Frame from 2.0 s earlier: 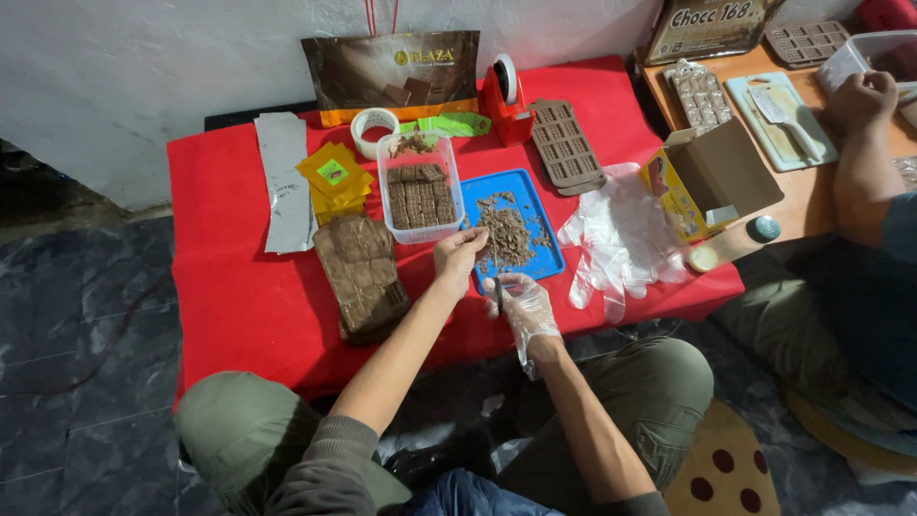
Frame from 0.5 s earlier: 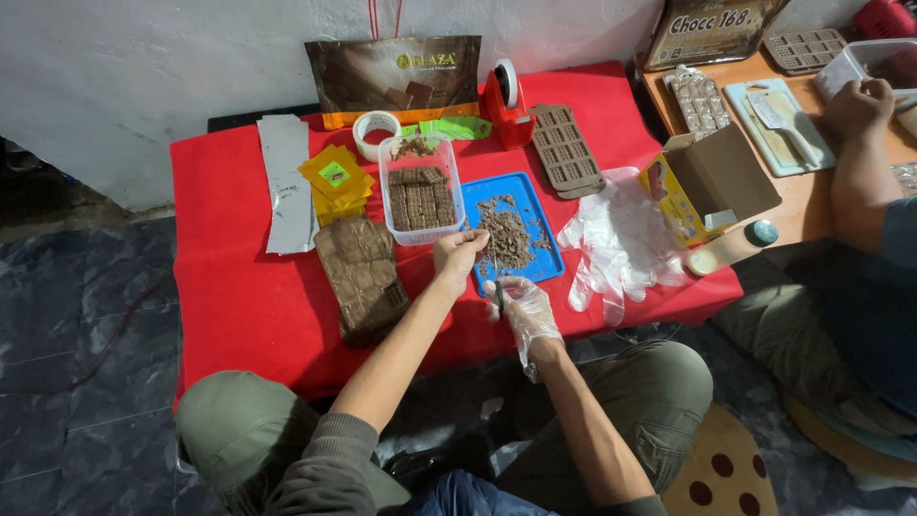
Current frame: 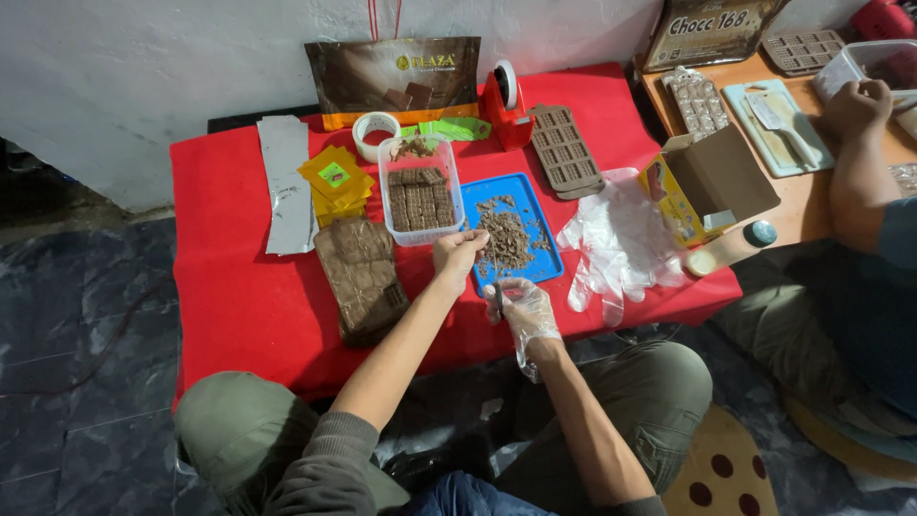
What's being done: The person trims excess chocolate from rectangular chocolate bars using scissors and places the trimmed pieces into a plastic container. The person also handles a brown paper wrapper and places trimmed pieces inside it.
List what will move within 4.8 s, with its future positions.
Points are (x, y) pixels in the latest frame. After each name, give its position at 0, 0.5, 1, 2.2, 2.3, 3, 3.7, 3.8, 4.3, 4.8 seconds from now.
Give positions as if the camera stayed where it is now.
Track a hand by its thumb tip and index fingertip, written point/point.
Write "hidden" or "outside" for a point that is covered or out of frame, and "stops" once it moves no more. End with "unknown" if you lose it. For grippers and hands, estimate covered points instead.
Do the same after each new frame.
black-handled scissors: (497, 284) (497, 282) (502, 280) (507, 283) (508, 283) (509, 250) (499, 256) (501, 254) (486, 268) (486, 268)
left hand: (488, 235)/(484, 234) (494, 234)/(487, 230) (497, 235)/(487, 227) (519, 234)/(504, 216) (522, 230)/(505, 217) (453, 283)/(452, 259) (364, 326)/(324, 307) (363, 327)/(324, 307) (354, 321)/(323, 300) (348, 313)/(322, 293)
right hand: (481, 288)/(493, 285) (483, 286)/(494, 282) (482, 286)/(492, 284) (502, 300)/(515, 288) (503, 299)/(515, 287) (511, 269)/(528, 265) (510, 280)/(514, 274) (512, 279)/(518, 270) (427, 285)/(429, 280) (385, 297)/(393, 284)

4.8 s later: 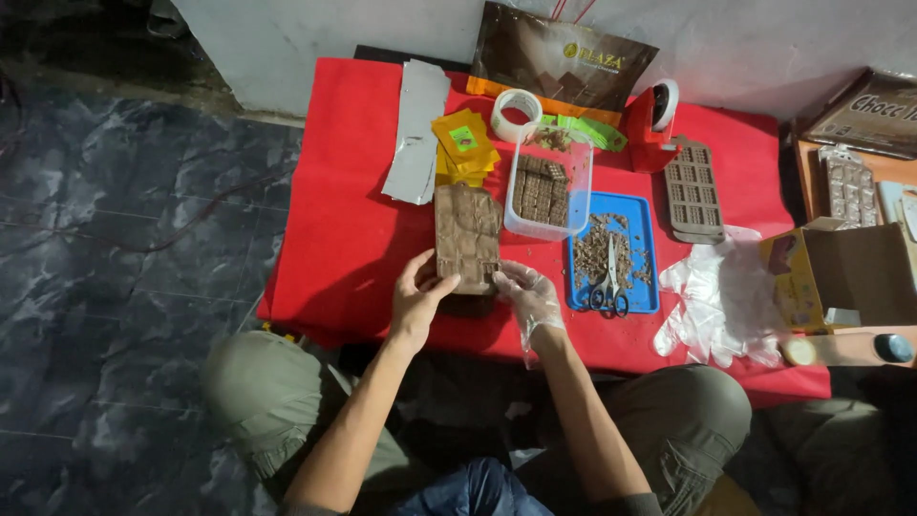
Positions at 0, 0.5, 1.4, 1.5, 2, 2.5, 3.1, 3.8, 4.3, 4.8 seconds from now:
left hand: (458, 275)/(433, 248) (463, 281)/(436, 252) (468, 283)/(438, 249) (469, 283)/(440, 248) (467, 284)/(444, 257) (459, 269)/(448, 258) stops
right hand: (492, 273)/(499, 262) (490, 274)/(497, 261) (487, 271)/(497, 254) (485, 270)/(496, 253) (482, 271)/(496, 253) (480, 278)/(494, 257) (479, 279)/(493, 252) (469, 277)/(487, 248) (473, 278)/(490, 249) (479, 280)/(489, 246)

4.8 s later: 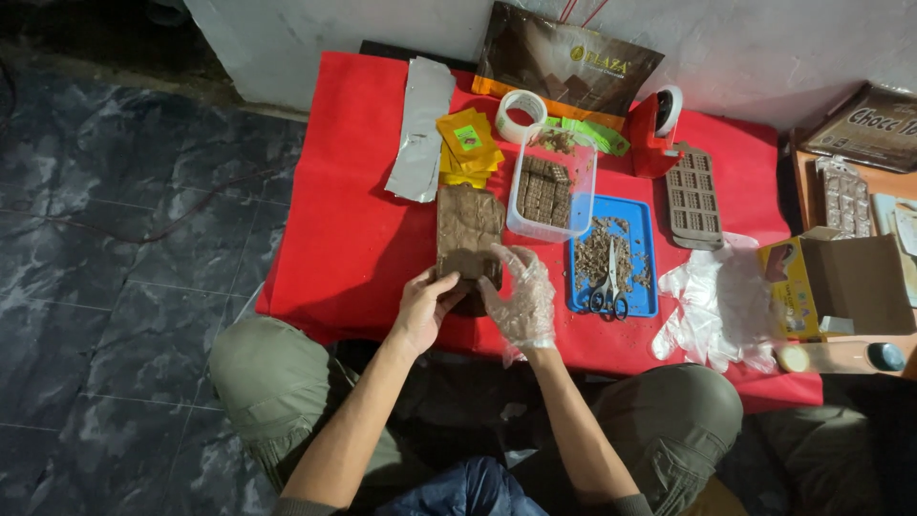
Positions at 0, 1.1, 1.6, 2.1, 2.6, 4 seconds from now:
rectangular chocolate bar: hidden hidden hidden (490, 254) (524, 266) (583, 246)
left hand: (463, 273)/(456, 257) (459, 276)/(461, 259) (459, 277)/(462, 264) (459, 273)/(444, 263) (462, 280)/(432, 275) (599, 241)/(595, 229)
right hand: (482, 281)/(492, 246) (474, 274)/(467, 253) (471, 287)/(465, 256) (485, 260)/(498, 233) (521, 271)/(534, 242) (609, 292)/(621, 282)

